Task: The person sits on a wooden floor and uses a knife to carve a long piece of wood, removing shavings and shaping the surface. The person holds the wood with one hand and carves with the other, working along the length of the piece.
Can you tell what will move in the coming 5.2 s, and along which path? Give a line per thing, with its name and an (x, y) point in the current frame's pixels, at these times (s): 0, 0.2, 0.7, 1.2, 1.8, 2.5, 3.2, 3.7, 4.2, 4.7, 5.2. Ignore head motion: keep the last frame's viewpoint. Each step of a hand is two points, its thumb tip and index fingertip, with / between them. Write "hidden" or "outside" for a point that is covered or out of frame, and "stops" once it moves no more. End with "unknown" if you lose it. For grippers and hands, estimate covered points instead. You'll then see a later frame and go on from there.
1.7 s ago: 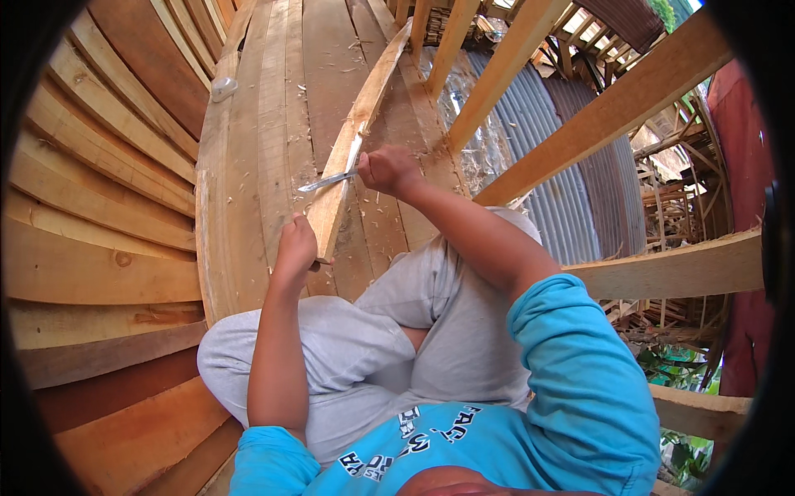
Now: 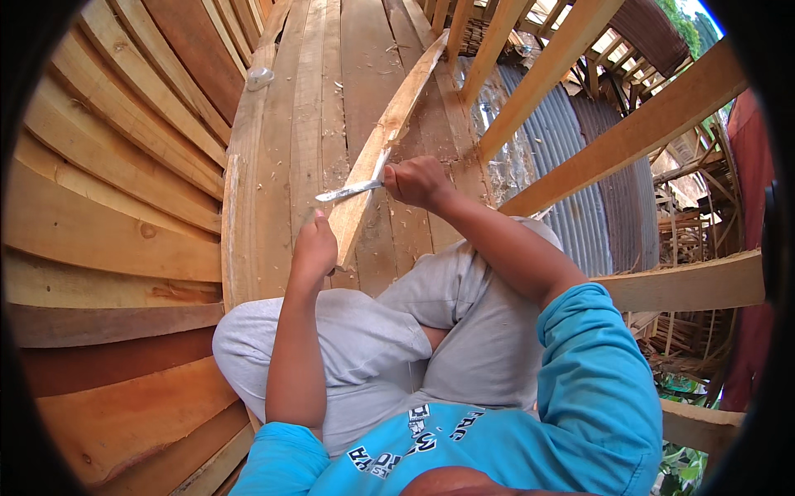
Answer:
carving knife: (360, 188) (362, 174) (363, 169) (365, 167) (413, 85) (387, 127) (387, 141) (447, 132) (429, 226) (430, 176) (443, 133)
right hand: (398, 157)/(409, 172) (399, 154)/(408, 168) (398, 145)/(410, 163) (400, 155)/(411, 158) (421, 109)/(426, 111) (392, 140)/(418, 150) (396, 144)/(420, 158) (456, 143)/(465, 147) (458, 221)/(456, 213) (461, 176)/(454, 171) (462, 142)/(471, 137)

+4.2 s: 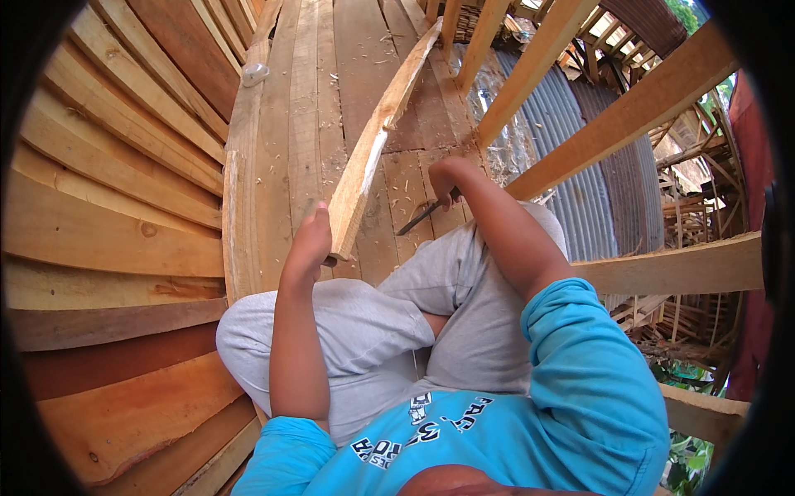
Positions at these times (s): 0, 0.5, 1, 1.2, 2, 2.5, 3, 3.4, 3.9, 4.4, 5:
carving knife: (426, 213) (424, 163) (436, 120) (439, 105) (457, 98) (447, 107) (436, 117) (445, 87) (355, 145) (345, 149) (341, 156)
left hand: (321, 203)/(338, 222) (319, 205)/(336, 220) (320, 208)/(336, 224) (317, 208)/(335, 223) (321, 212)/(335, 226) (320, 212)/(334, 226) (319, 211)/(332, 225) (329, 200)/(350, 214) (329, 198)/(348, 218) (314, 190)/(332, 210) (307, 194)/(328, 213)
right hand: (455, 208)/(452, 199) (455, 162)/(448, 158) (455, 128)/(464, 123) (445, 125)/(459, 116) (464, 116)/(464, 111) (454, 127)/(457, 126) (443, 137)/(452, 123) (451, 109)/(459, 107) (381, 143)/(403, 162) (369, 148)/(392, 168) (368, 144)/(387, 169)

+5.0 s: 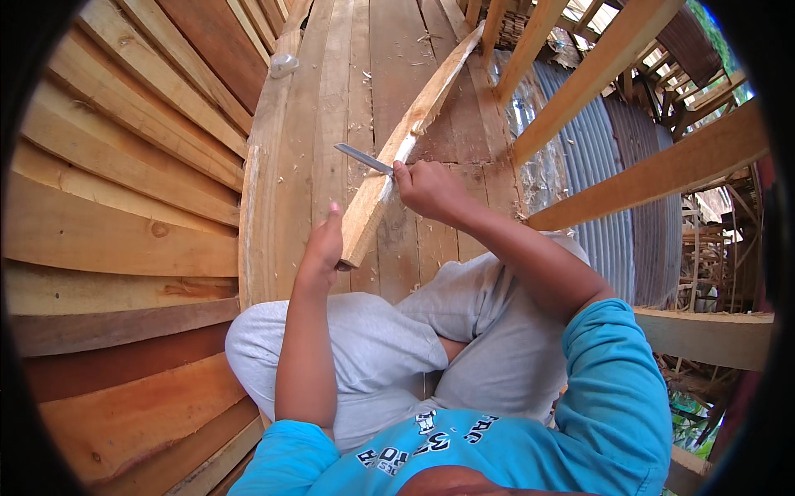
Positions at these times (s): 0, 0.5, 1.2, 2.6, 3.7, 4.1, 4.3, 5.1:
long wooden plank: (395, 148) (423, 143) (412, 131) (349, 150) (261, 55) (136, 178) (115, 205) (148, 173)
carving knife: (375, 164) (422, 118) (426, 96) (354, 122) (345, 144) (376, 99) (327, 140) (304, 174)
left hand: (335, 201)/(356, 223) (376, 217)/(378, 251) (358, 190)/(361, 226) (289, 323)/(276, 335) outside (116, 134)/(118, 143) (104, 153)/(110, 158) (139, 136)/(133, 128)
right hand: (405, 155)/(422, 182) (416, 147)/(427, 168) (406, 117)/(416, 142) (334, 170)/(363, 193) (369, 175)/(368, 158) (382, 140)/(381, 134) (354, 171)/(352, 162) (323, 190)/(335, 195)

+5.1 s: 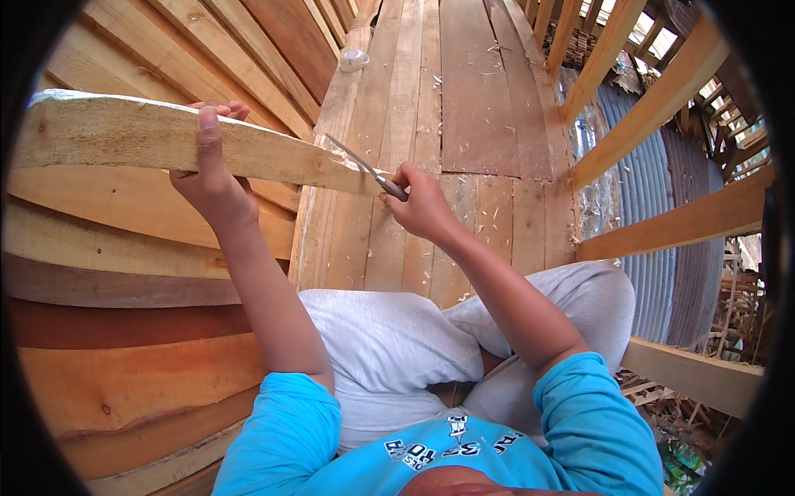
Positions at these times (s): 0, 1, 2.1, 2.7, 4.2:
long wooden plank: (217, 145) (247, 159) (237, 167) (228, 170) (239, 170)
carving knife: (370, 170) (389, 179) (380, 169) (364, 181) (354, 176)
left hand: (212, 108)/(204, 99) (226, 132)/(238, 116) (208, 149)/(225, 126) (197, 142)/(212, 128) (233, 138)/(237, 126)
right hand: (388, 188)/(398, 194) (403, 171)/(403, 200) (391, 183)/(398, 206) (390, 184)/(396, 205) (381, 183)/(384, 204)

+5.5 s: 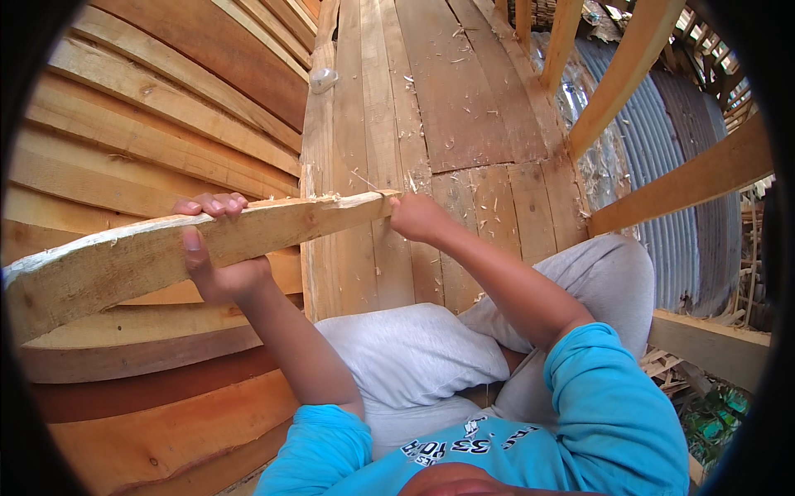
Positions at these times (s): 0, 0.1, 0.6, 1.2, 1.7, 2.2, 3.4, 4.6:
long wooden plank: (211, 239) (211, 243) (216, 234) (222, 234) (222, 234) (223, 237) (224, 228) (216, 229)
carving knife: (375, 188) (342, 204) (387, 186) (361, 185) (384, 190) (335, 191) (369, 188) (385, 182)
left hand: (186, 241)/(192, 209) (184, 245)/(189, 213) (188, 226)/(195, 196) (189, 221)/(195, 200) (192, 222)/(197, 196) (186, 229)/(192, 205) (193, 214)/(192, 193) (207, 224)/(203, 198)
right hand: (386, 201)/(397, 217) (366, 205)/(379, 222) (391, 197)/(403, 216) (377, 200)/(388, 224) (389, 198)/(402, 220) (365, 200)/(380, 224) (376, 198)/(389, 223) (389, 199)/(400, 220)

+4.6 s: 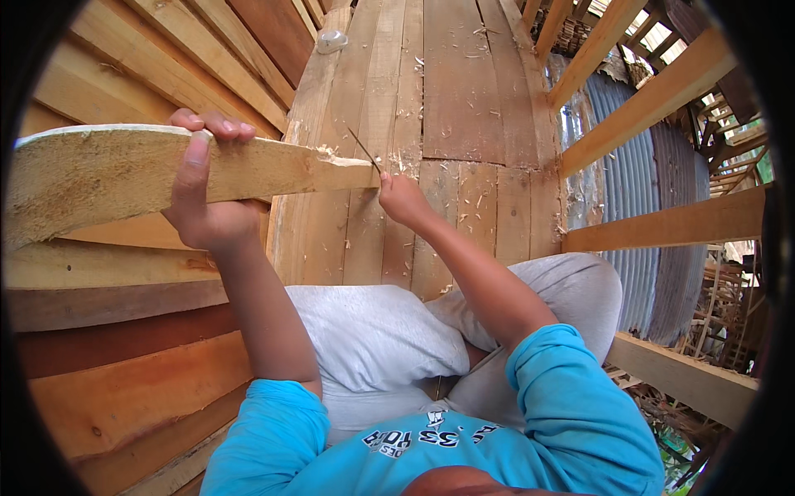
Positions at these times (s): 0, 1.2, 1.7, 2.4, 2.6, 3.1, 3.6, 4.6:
long wooden plank: (199, 166) (196, 171) (194, 194) (189, 196) (186, 190) (189, 186) (189, 174) (199, 190)
carving knife: (370, 157) (376, 162) (321, 157) (326, 173) (359, 164) (354, 169) (373, 174) (355, 181)
left hand: (190, 158)/(191, 128) (178, 156)/(181, 131) (194, 181)/(195, 139) (167, 194)/(171, 154) (165, 203)/(174, 157) (160, 191)/(167, 138) (159, 174)/(155, 129) (167, 178)/(152, 131)
right hand: (371, 176)/(377, 199) (374, 177)/(378, 197) (350, 170)/(362, 194) (356, 181)/(366, 200) (366, 177)/(378, 198) (365, 179)/(377, 201) (374, 176)/(386, 196) (352, 193)/(362, 212)

